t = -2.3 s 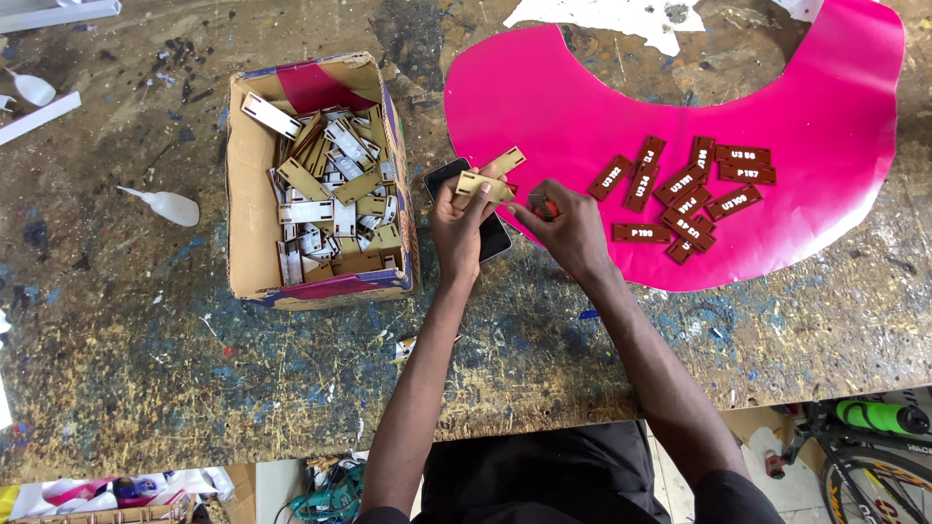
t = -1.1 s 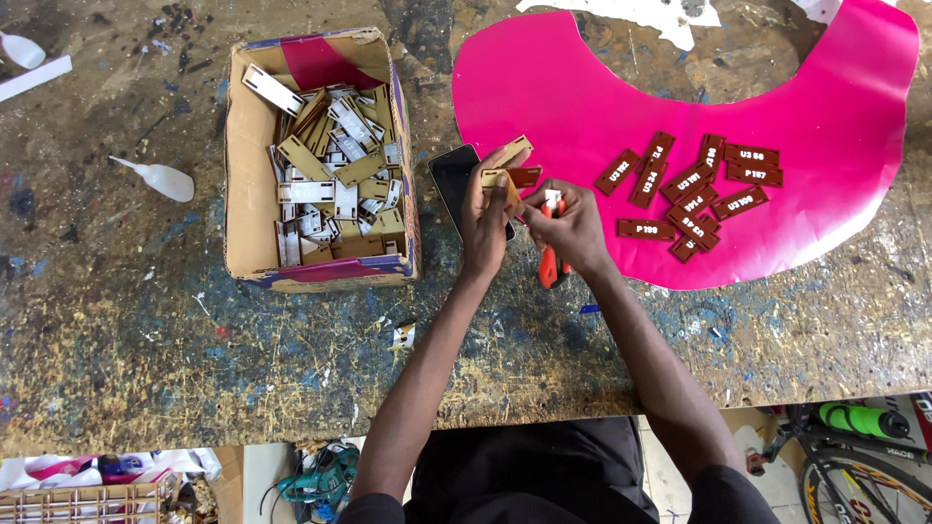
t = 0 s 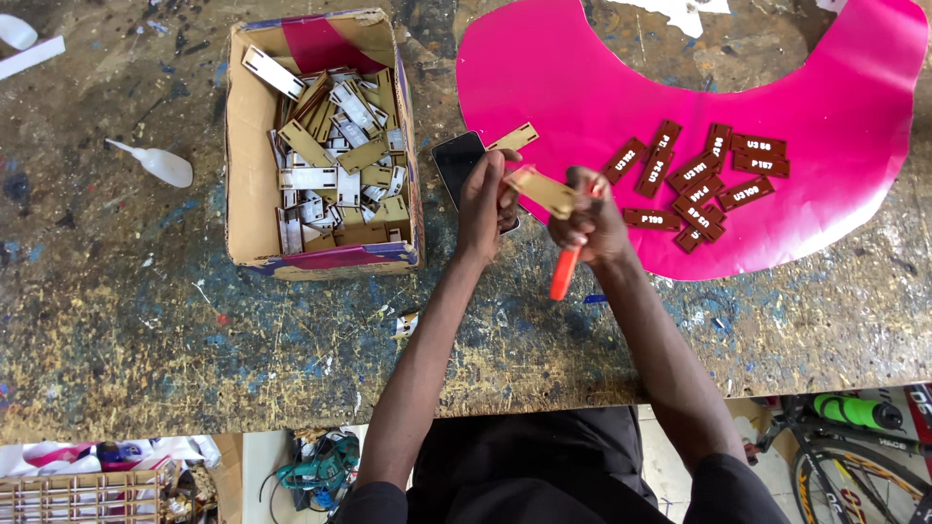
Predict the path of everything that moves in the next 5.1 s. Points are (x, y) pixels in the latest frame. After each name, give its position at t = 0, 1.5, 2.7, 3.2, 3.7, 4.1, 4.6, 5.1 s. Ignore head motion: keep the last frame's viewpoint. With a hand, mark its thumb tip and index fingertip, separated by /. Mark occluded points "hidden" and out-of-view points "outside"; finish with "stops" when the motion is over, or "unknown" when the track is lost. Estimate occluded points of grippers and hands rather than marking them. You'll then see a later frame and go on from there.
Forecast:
orange utility knife: (572, 250) (574, 265) (576, 223) (564, 221) (571, 231) stops
dark red tag marked U3 104: (513, 179) (585, 145) stops
dark red tag marked U6 183: (513, 140) hidden (520, 175) (503, 152) stops
tan backing paper strip: (542, 191) (527, 282) (514, 260) stops
left hand: (494, 157)/(515, 159) (530, 124)/(520, 114) (533, 169)/(520, 149) (517, 160)/(519, 142) (522, 165)/(527, 146) stops
right hand: (573, 200)/(575, 198) (531, 282)/(529, 273) (554, 162)/(554, 156) (564, 163)/(553, 165) (549, 172)/(539, 190) (549, 170)/(537, 189) (546, 170)/(538, 193) (541, 175)/(540, 196)

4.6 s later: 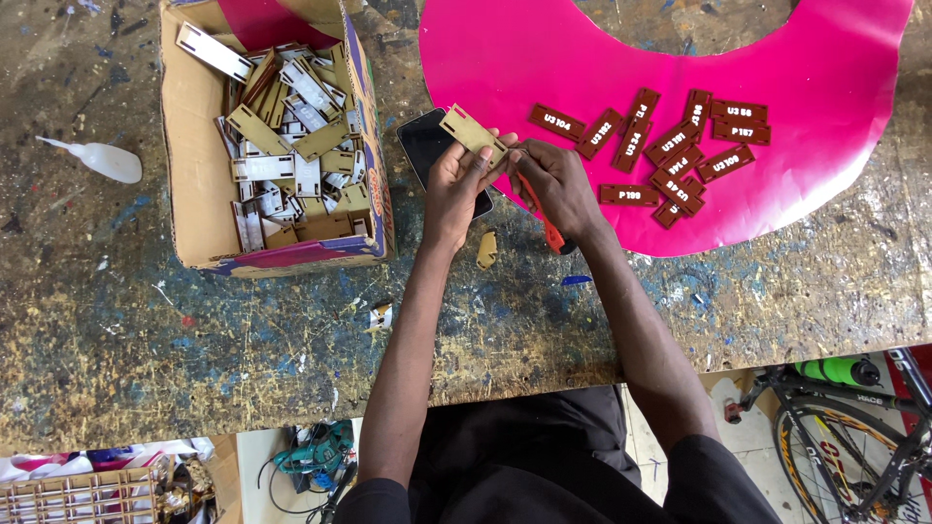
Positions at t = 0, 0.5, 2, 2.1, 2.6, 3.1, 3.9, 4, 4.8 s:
orange utility knife: (545, 217) (546, 221) (537, 168) (535, 168) (546, 166) (547, 189) (544, 212) (543, 215) (584, 249)
dark red tag marked U6 183: (475, 134) (473, 135) (481, 152) (480, 152) (483, 150) (490, 148) (492, 147) (495, 144) (460, 135)
tan backing paper strip: hidden hidden hidden hidden hidden hidden (492, 147) (495, 144) (592, 187)
left hand: (492, 148)/(498, 126) (493, 151)/(499, 129) (491, 150)/(475, 133) (494, 148)/(476, 134) (493, 146)/(478, 131) (491, 147)/(488, 137) (488, 148)/(481, 102) (485, 147)/(487, 103) (450, 129)/(457, 98)
right hand: (515, 153)/(508, 178) (510, 158)/(510, 180) (513, 163)/(519, 160) (510, 169)/(515, 161) (514, 159)/(521, 146) (513, 160)/(520, 158) (518, 159)/(521, 161) (521, 159)/(524, 161) (594, 208)/(581, 193)

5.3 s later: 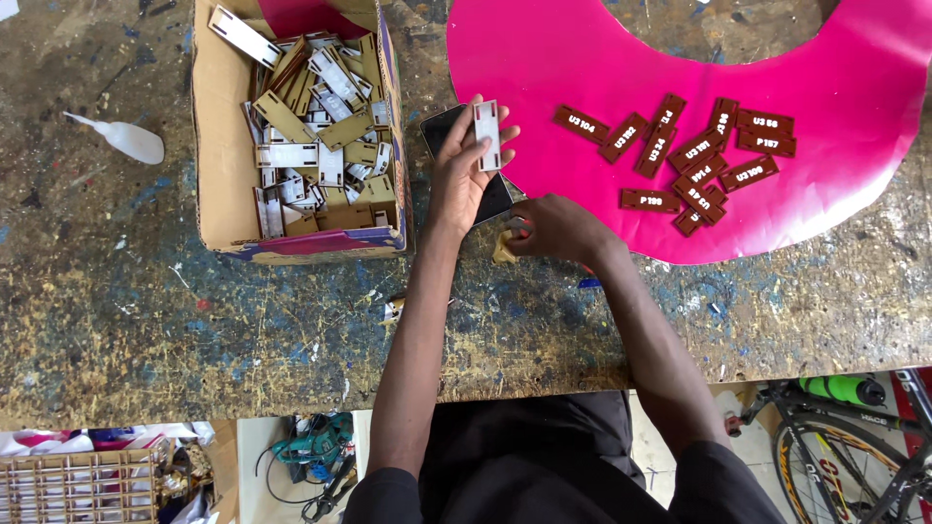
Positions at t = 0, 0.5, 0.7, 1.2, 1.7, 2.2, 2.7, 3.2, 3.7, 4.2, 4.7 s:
orange utility knife: (592, 247) (583, 243) (572, 209) (564, 208) (566, 212) (562, 211) (562, 217) (559, 212) (558, 213) (570, 229) (571, 230)
dark red tag marked U6 183: (486, 135) (504, 137) (516, 140) (506, 130) stops
left hand: (490, 142)/(478, 97) (505, 152)/(505, 105) (520, 148)/(515, 128) (508, 137)/(519, 126) (509, 143)/(511, 118) (516, 140)/(522, 120) (517, 139)/(524, 123) (514, 140)/(522, 123) (518, 141)/(525, 125) stops
right hand: (509, 244)/(517, 233) (534, 196)/(524, 185) (566, 144)/(554, 146) (557, 148)/(554, 145) (543, 152)/(535, 170) (547, 148)/(537, 168) (546, 148)/(536, 167) (544, 147)/(534, 168) (543, 148)/(531, 168) (536, 153)/(536, 173) (537, 153)/(534, 171)

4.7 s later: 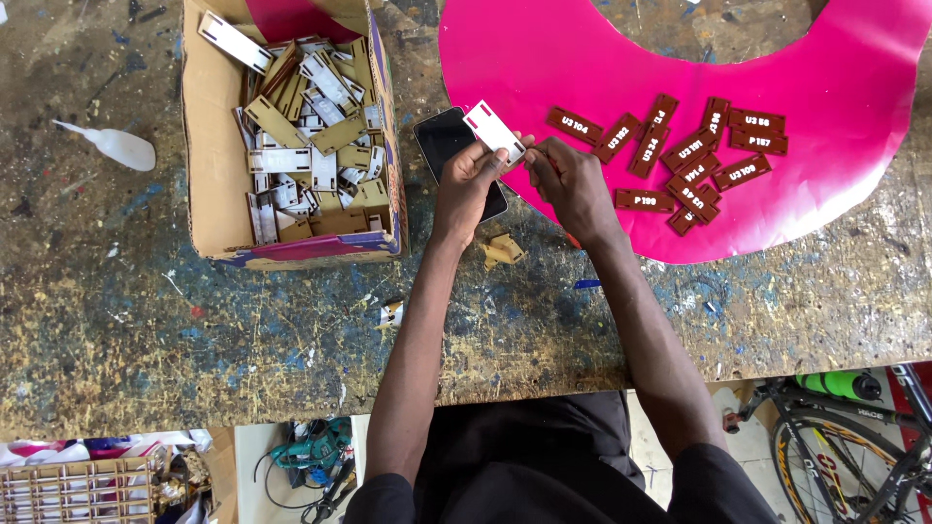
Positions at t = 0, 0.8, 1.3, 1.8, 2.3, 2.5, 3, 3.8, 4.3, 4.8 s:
orange utility knife: (566, 233) (566, 213) (560, 167) (561, 168) (565, 216) (564, 217) (564, 217) (568, 212) (570, 240) (583, 268)
dark red tag marked U6 183: (495, 132) (503, 131) (508, 140) (505, 137) (521, 137) (516, 139) (524, 141) (545, 151) (470, 125) (479, 135)
white protective film strip: hidden hidden hidden hidden (522, 136) (518, 139) (526, 141) (549, 144) (504, 214) (504, 241)
left hand: (515, 146)/(520, 130) (526, 146)/(527, 124) (514, 144)/(505, 129) (514, 146)/(505, 120) (508, 146)/(512, 108) (507, 146)/(506, 110) (513, 146)/(509, 107) (529, 157)/(528, 116) (459, 136)/(439, 94) (470, 142)/(449, 101)
right hand: (531, 157)/(529, 175) (530, 153)/(537, 171) (536, 155)/(544, 170) (526, 167)/(547, 169) (524, 167)/(530, 174) (527, 168)/(529, 173) (530, 164)/(539, 175) (559, 153)/(559, 165) (528, 218)/(524, 220) (499, 252)/(502, 233)

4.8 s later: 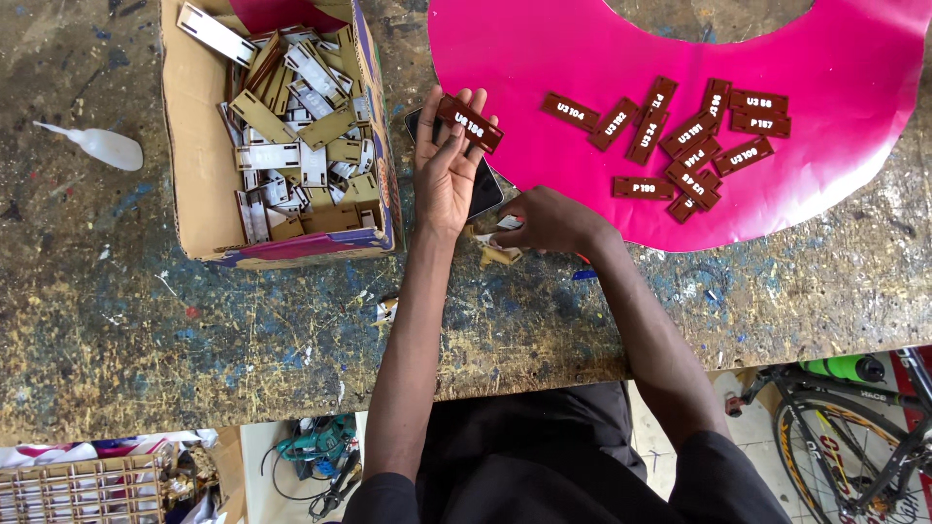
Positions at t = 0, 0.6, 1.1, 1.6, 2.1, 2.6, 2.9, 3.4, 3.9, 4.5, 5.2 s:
orange utility knife: (580, 258) (560, 232) (547, 198) (559, 217) (556, 203) (559, 206) (559, 206) (560, 206) (562, 207) stops
dark red tag marked U6 183: (469, 124) (483, 125) (495, 125) (514, 140) (517, 135) (523, 137) (522, 138) (524, 138) (526, 139) (527, 139) (478, 120)
left hand: (460, 132)/(437, 89) (473, 134)/(451, 91) (486, 133)/(460, 91) (505, 137)/(514, 109) (510, 153)/(514, 107) (512, 157)/(516, 110) (512, 156)/(519, 110) (512, 155)/(521, 109) (512, 156)/(522, 110) (516, 166)/(527, 108) (480, 148)/(469, 93)
right hand: (493, 243)/(496, 224) (521, 184)/(516, 188) (534, 139)/(532, 150) (522, 152)/(521, 157) (525, 147)/(530, 147) (518, 149)/(526, 145) (518, 153)/(529, 146) (521, 154)/(530, 146) (520, 156)/(529, 148) (522, 158)/(537, 153) (510, 193)/(508, 184)

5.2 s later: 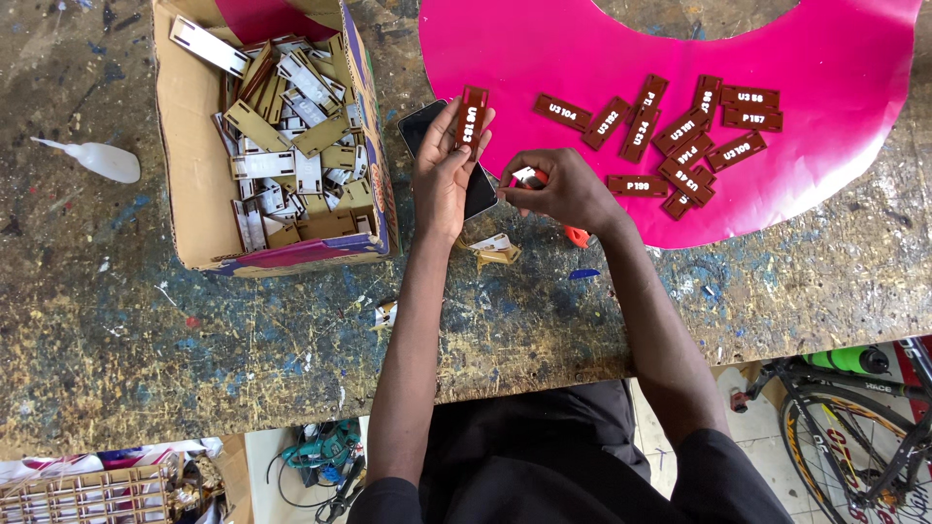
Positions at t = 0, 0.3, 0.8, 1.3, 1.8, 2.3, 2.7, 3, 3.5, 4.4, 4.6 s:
dark red tag marked U6 183: (469, 124) (473, 125) (479, 128) (501, 131) (512, 131) stops
left hand: (472, 151)/(459, 97) (475, 150)/(464, 100) (480, 153)/(474, 108) (503, 156)/(495, 108) (506, 153)/(503, 108) stops
right hand: (502, 195)/(500, 186) (512, 178)/(510, 191) (511, 193)/(505, 186) (528, 146)/(519, 155) (517, 146)/(512, 159) stops

